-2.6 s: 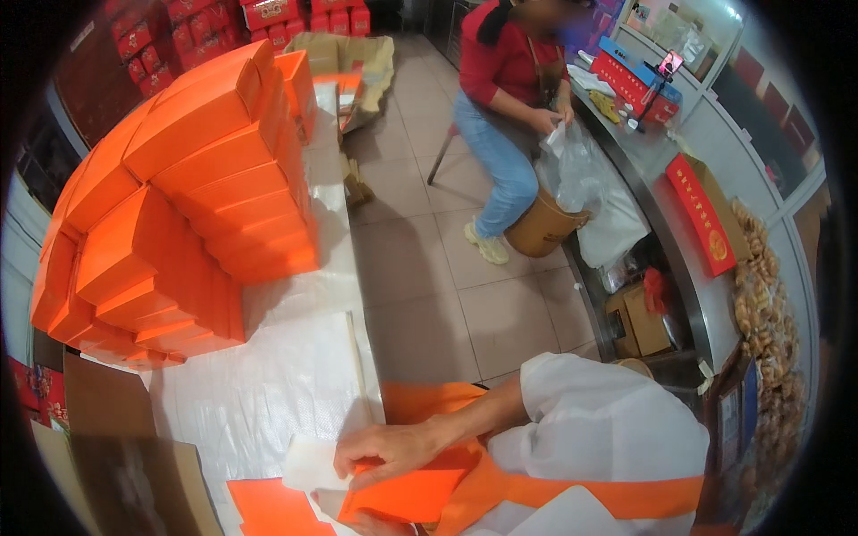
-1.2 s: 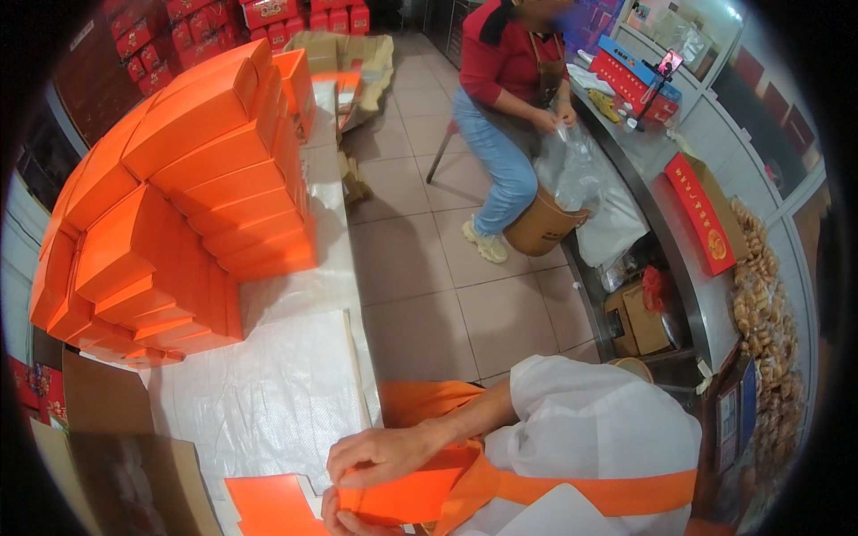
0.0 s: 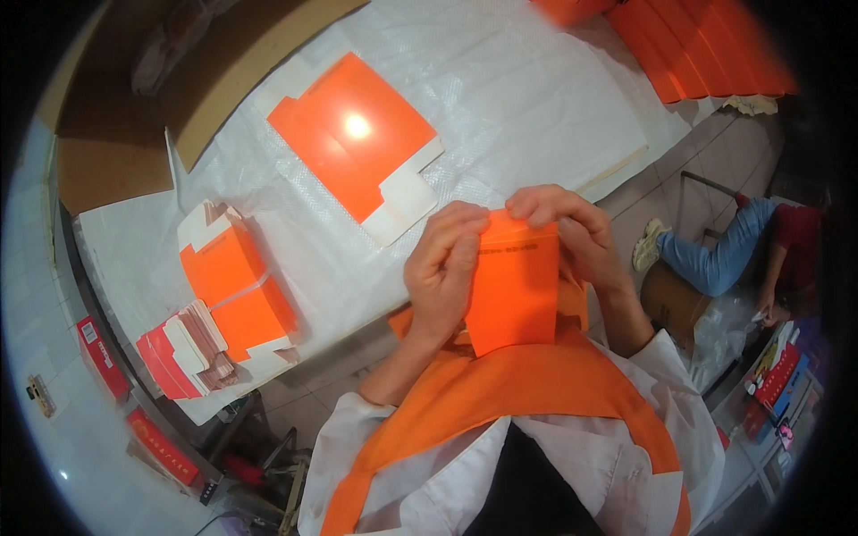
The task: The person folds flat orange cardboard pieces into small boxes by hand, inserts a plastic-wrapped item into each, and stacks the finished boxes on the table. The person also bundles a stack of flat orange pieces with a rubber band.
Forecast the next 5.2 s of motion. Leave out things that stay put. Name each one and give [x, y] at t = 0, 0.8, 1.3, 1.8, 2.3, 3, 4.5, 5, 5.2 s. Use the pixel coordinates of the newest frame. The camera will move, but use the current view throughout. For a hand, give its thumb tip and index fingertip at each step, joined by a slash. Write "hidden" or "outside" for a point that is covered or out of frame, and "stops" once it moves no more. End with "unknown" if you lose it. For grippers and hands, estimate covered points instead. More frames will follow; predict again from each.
orange cardboard box: [513, 284] [319, 151] [349, 166] [331, 166] [338, 171] [471, 208] [494, 281] stops
plastic-wrapped pastry: hidden outside outside [209, 8] hidden hidden hidden hidden hidden
left hand: [473, 234]/[480, 224] [274, 195]/[266, 192] [305, 207]/[300, 208] [284, 215]/[285, 210] [283, 230]/[287, 214] [399, 252]/[373, 221] [444, 186]/[444, 165] [446, 201]/[450, 184] [442, 205]/[450, 189]
right hand: [553, 224]/[531, 224] [293, 10]/outside outside outside [415, 101]/[311, 71] [508, 153]/[493, 112] [505, 229]/[500, 224] [506, 233]/[490, 233] [509, 240]/[494, 240]

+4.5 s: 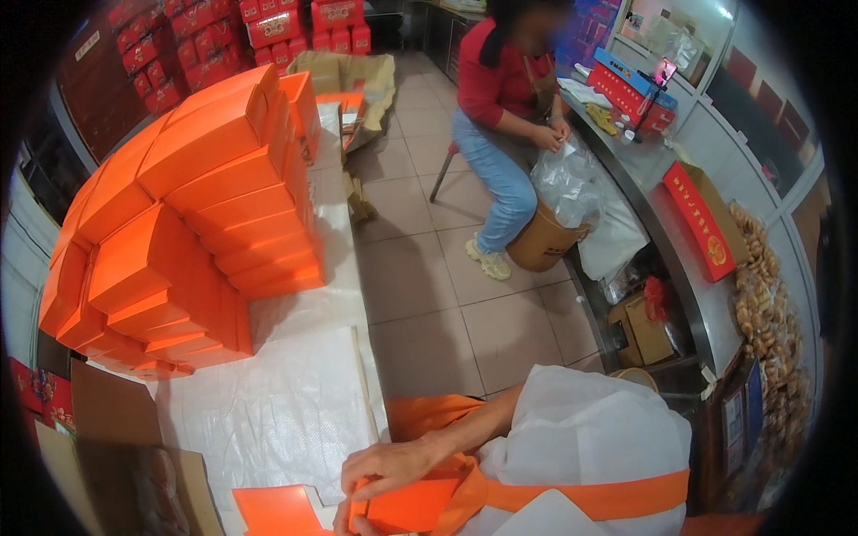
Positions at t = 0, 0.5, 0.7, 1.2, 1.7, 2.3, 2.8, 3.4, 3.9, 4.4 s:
orange cardboard box: [406, 501] [408, 503] [411, 502] [411, 503] [414, 501] [396, 506] [391, 508] stops
left hand: [332, 503]/[323, 491] [343, 504]/[337, 493] [345, 507]/[340, 495] [356, 509]/[354, 497] [364, 508]/[365, 496] [390, 496]/[364, 494] [386, 499]/[362, 499] [383, 502]/[361, 498] [392, 498]/[352, 503] [394, 499]/[376, 503]
right hand: [359, 498]/[359, 494] [366, 494]/[365, 499] [372, 493]/[371, 499] [377, 495]/[371, 503] [378, 491]/[373, 499] [374, 465]/[368, 477] [379, 462]/[366, 481] [384, 464]/[370, 484] [389, 464]/[369, 481] [405, 470]/[375, 486]

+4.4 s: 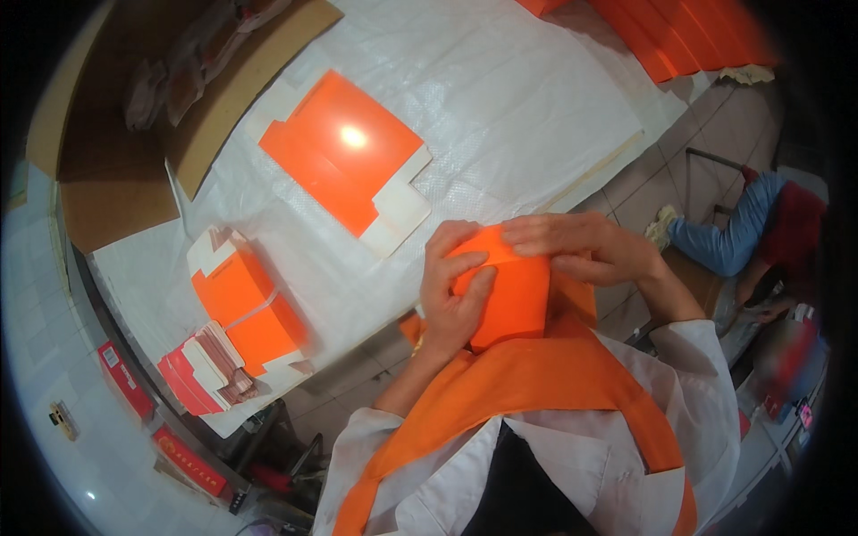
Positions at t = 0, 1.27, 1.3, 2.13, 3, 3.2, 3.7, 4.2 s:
orange cardboard box: [343, 150] [343, 150] [343, 150] [341, 146] [333, 128] [381, 138] [463, 178] [471, 186]
left hand: [489, 267]/[476, 252] [376, 223]/[370, 193] [376, 224]/[369, 194] [323, 180]/[288, 175] [338, 200]/[297, 189] [366, 195]/[346, 175] [468, 172]/[450, 142] [469, 174]/[453, 149]

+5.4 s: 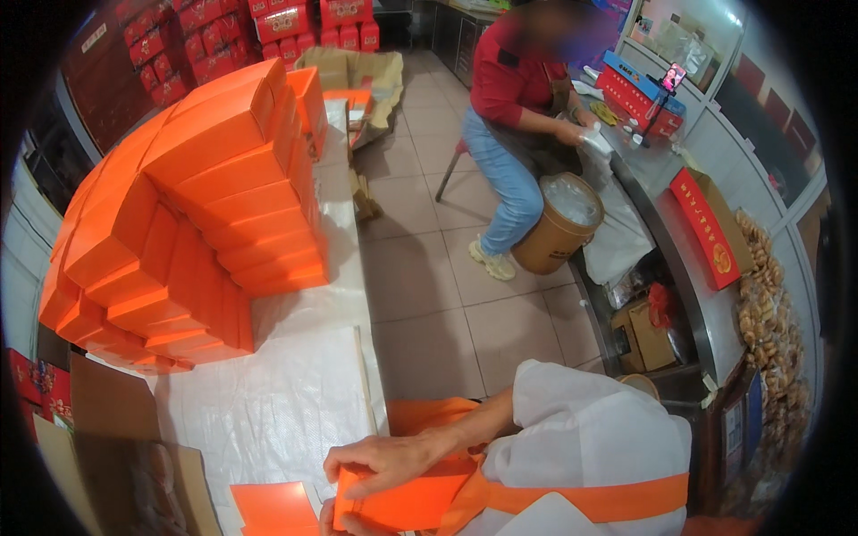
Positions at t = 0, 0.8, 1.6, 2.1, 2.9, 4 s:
orange cardboard box: [402, 494] [411, 491] outside [310, 535] [291, 506] [410, 490]
plastic-wrapped pastry: [158, 473] [158, 473] [158, 473] [168, 472] [245, 442] hidden
left hand: [326, 494]/[320, 488] [345, 491]/[345, 486] outside outside outside/[301, 533] [333, 483]/[324, 475]
right hand: [349, 494]/[345, 481] [357, 487]/[354, 493] [189, 506]/[172, 504] [181, 470]/[151, 456] [263, 449]/[251, 432] [383, 482]/[359, 477]

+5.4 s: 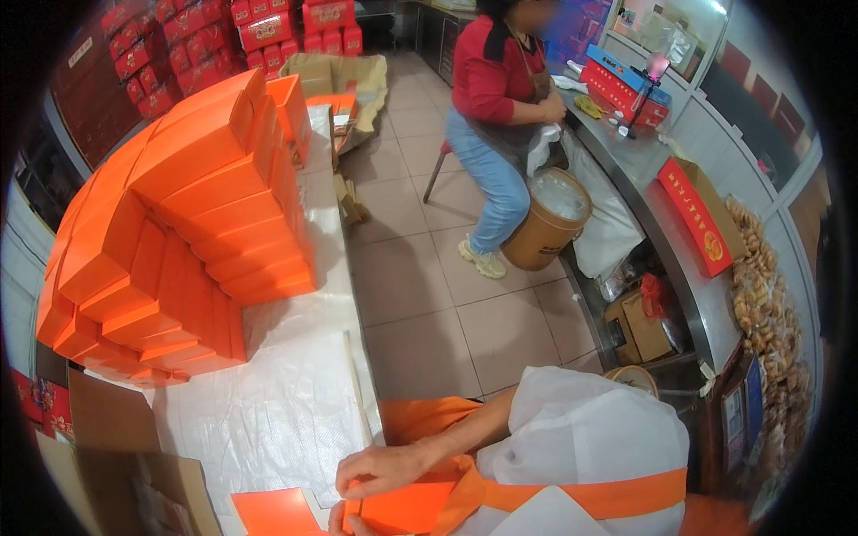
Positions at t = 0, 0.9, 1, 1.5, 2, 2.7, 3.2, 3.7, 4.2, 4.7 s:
orange cardboard box: [402, 508] [413, 499] [411, 504] [367, 455] [289, 314] [273, 335] stops
orange cardboard box: [276, 515] [276, 515] [276, 515] [276, 515] [276, 515] [292, 517] [302, 504] [317, 504] [348, 511] [401, 507]
left hand: [333, 495]/[330, 488] [352, 502]/[353, 496] [358, 509]/[359, 503] [327, 524]/[320, 510] outside/[322, 531] outside outside/[311, 535] [323, 526]/[314, 524] [366, 526]/outside [376, 529]/[357, 524]
right hand: [352, 496]/[350, 495] [375, 492]/[369, 500] [375, 489]/[367, 496] [351, 399]/[328, 392] [332, 300]/[329, 291] [334, 507]/[307, 507] [323, 470]/[319, 485] [355, 519]/[348, 516] [329, 504]/[291, 501] [354, 501]/[363, 500]

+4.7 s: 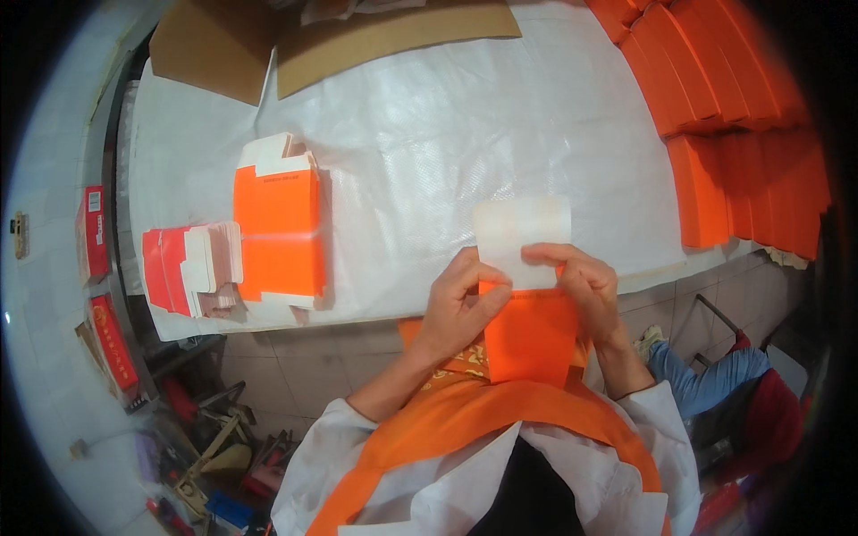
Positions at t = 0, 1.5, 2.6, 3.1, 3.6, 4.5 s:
orange cardboard box: [528, 322] [537, 321] [434, 178] [433, 172] [440, 176] [493, 212]
plastic-wrapped pastry: hidden hidden outside [551, 84] [554, 116] hidden
left hand: [506, 295]/[507, 266] [521, 302]/[524, 275] [381, 200]/[363, 192] [376, 205]/[360, 193] [375, 214]/[365, 195] [424, 255]/[421, 229]
right hand: [557, 275]/[559, 287] [573, 275]/[561, 277] outside [582, 76]/[583, 59] [592, 129]/[601, 112] [577, 195]/[595, 150]

